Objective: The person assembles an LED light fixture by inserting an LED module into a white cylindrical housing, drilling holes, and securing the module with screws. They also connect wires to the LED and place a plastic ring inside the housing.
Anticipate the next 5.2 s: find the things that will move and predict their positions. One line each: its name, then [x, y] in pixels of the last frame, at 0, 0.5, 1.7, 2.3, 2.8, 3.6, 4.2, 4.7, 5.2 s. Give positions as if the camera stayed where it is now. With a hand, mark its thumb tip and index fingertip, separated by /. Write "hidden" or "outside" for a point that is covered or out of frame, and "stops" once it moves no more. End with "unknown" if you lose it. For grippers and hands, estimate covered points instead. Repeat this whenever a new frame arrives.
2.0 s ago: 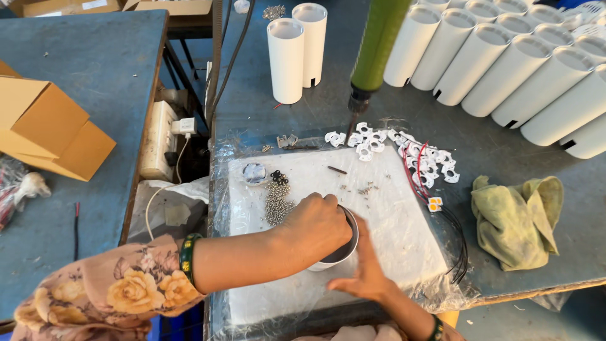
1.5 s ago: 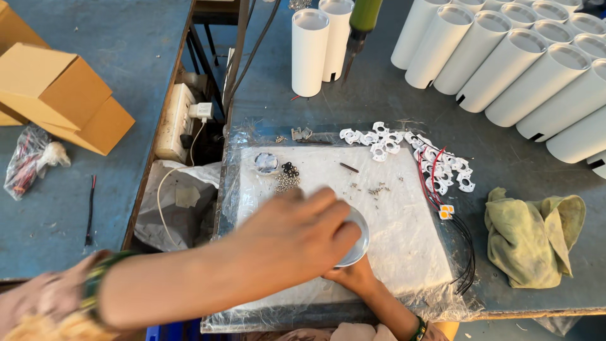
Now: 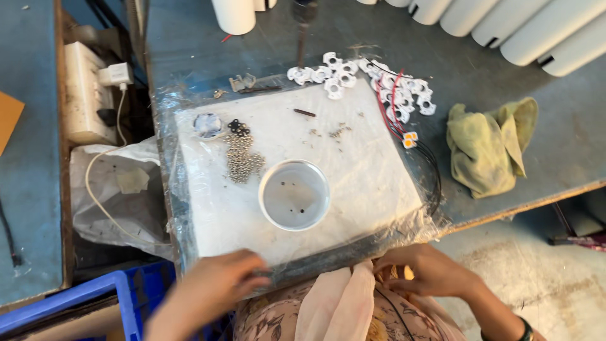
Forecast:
LED module with red and black wires: hidden hidden hidden [397, 137] [403, 124] [251, 162] [219, 148] stops
small paste applicator stick: hidden hidden hidden hidden hidden hidden [236, 130] [228, 124] [216, 123]
left hand: [264, 282]/[261, 268] [269, 259]/[284, 243] [326, 273]/[330, 266] [313, 258]/[320, 248] [225, 220]/[229, 206] [247, 171]/[241, 163] [212, 156]/[208, 150] [220, 157]/[216, 154] [219, 156]/[214, 154]
right hand: [386, 279]/[376, 267] [333, 277]/[325, 259] [379, 213]/[373, 210] [403, 144]/[405, 141] [416, 128]/[419, 121] [258, 155]/[258, 154] [245, 138]/[238, 127] [238, 126]/[232, 119] [223, 123]/[219, 119]

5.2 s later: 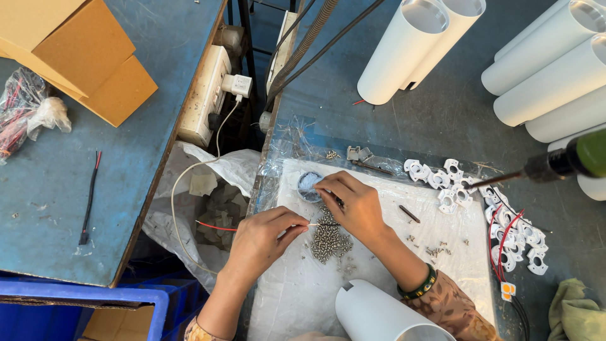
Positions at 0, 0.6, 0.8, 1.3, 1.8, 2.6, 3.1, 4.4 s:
LED module with red and black wires: [312, 224] [315, 229] [315, 229] [313, 230] [314, 230] [316, 233] [317, 234] [319, 236]
small paste applicator stick: [313, 189] [308, 188] [307, 188] [311, 189] [316, 190] [326, 190] stops
right hand: [320, 191]/[319, 186] [321, 189]/[312, 184] [321, 188]/[311, 183] [307, 188]/[302, 187] [329, 187]/[321, 184] [337, 187]/[335, 184] stops

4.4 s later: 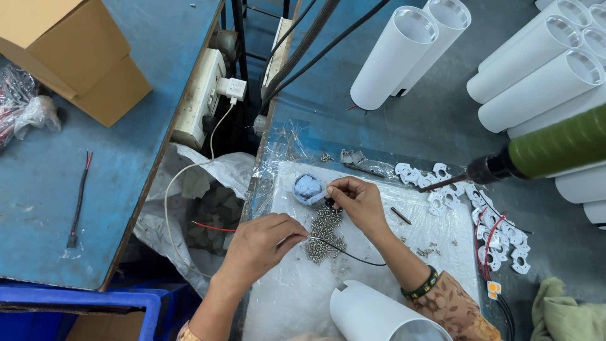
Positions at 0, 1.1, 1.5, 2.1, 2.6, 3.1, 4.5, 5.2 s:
small paste applicator stick: [320, 196] [326, 185] [322, 195] [322, 199] [331, 203] [330, 224] [334, 234] [334, 235]
right hand: [330, 191]/[328, 189] [333, 185]/[332, 180] [332, 192]/[331, 190] [333, 194]/[331, 193] [351, 200]/[348, 197] [349, 221]/[347, 216] [353, 239]/[351, 233] [355, 240]/[350, 235]

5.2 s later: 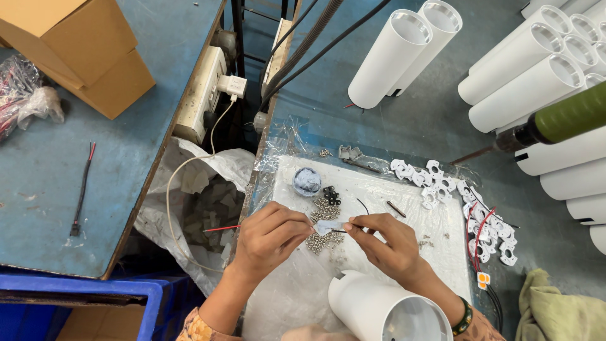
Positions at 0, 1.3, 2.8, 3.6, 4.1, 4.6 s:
LED module with red and black wires: [322, 227] [321, 227] [327, 247] [349, 242] [415, 308] [467, 315]
small paste applicator stick: [334, 224] [341, 228] [324, 190] hidden hidden hidden
left hand: [313, 232]/[305, 229] [312, 229]/[305, 226] [317, 248]/[312, 244] [341, 246]/[327, 232] [400, 318]/[386, 282] [393, 326]/[403, 309]
right hand: [354, 229]/[349, 224] [364, 233]/[356, 227] [335, 199]/[328, 192] [400, 256]/[396, 231] [461, 318]/[452, 316] [529, 326]/[513, 301]

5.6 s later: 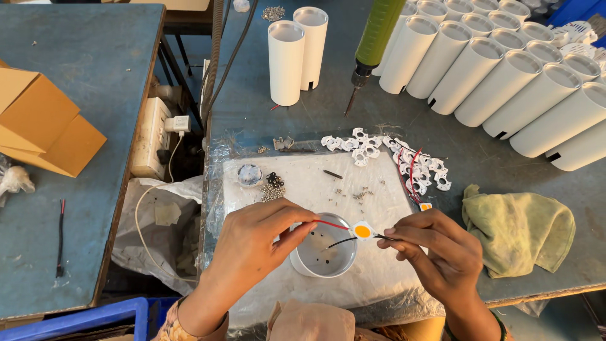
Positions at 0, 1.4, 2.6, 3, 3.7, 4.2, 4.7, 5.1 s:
LED module with red and black wires: [362, 231] [342, 236] [351, 243] [359, 232] [351, 227] [348, 228] [348, 231] [324, 238]
left hand: [313, 228]/[311, 219] [316, 238]/[316, 231] [319, 241]/[320, 232] [318, 239]/[318, 230] [317, 236]/[315, 226] [314, 235]/[314, 224] [314, 234]/[315, 225] [312, 239]/[316, 220]
right hand: [394, 240]/[394, 229] [381, 265]/[386, 250] [358, 266]/[363, 260] [354, 279]/[360, 271] [369, 273]/[367, 262] [367, 272]/[366, 266] [358, 277]/[355, 268] [342, 283]/[339, 267]

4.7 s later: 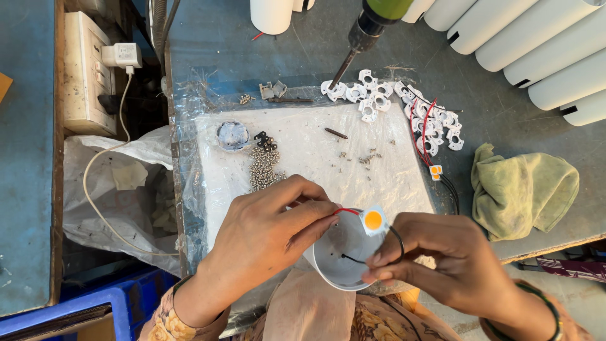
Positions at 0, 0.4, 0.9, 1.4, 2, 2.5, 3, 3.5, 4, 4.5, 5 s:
white cylindrical housing: [345, 251] [345, 251] [345, 251] [345, 251] [335, 230] [409, 297] [404, 292] [408, 300] [408, 295] [404, 290] [389, 275]
LED module with red and black wires: [373, 220] [340, 225] [344, 210] [334, 228] [344, 226] hidden hidden hidden hidden hidden hidden
left hand: [331, 224]/[332, 212] [330, 231]/[334, 208] [336, 233]/[347, 214] [330, 245]/[344, 221] [332, 248]/[352, 243] [379, 304]/[404, 293] [373, 296]/[399, 280] [382, 294]/[403, 281] [381, 301]/[392, 289] [384, 295]/[393, 282] [369, 287]/[388, 264]
right hand: [383, 273]/[380, 263] [358, 272]/[357, 254] [355, 259]/[354, 243] [351, 248]/[358, 231] [315, 270]/[342, 184] [379, 307]/[365, 233] [378, 309]/[364, 235] [379, 311]/[368, 237] [379, 311]/[371, 238] [380, 309]/[372, 229] [345, 277]/[363, 221]

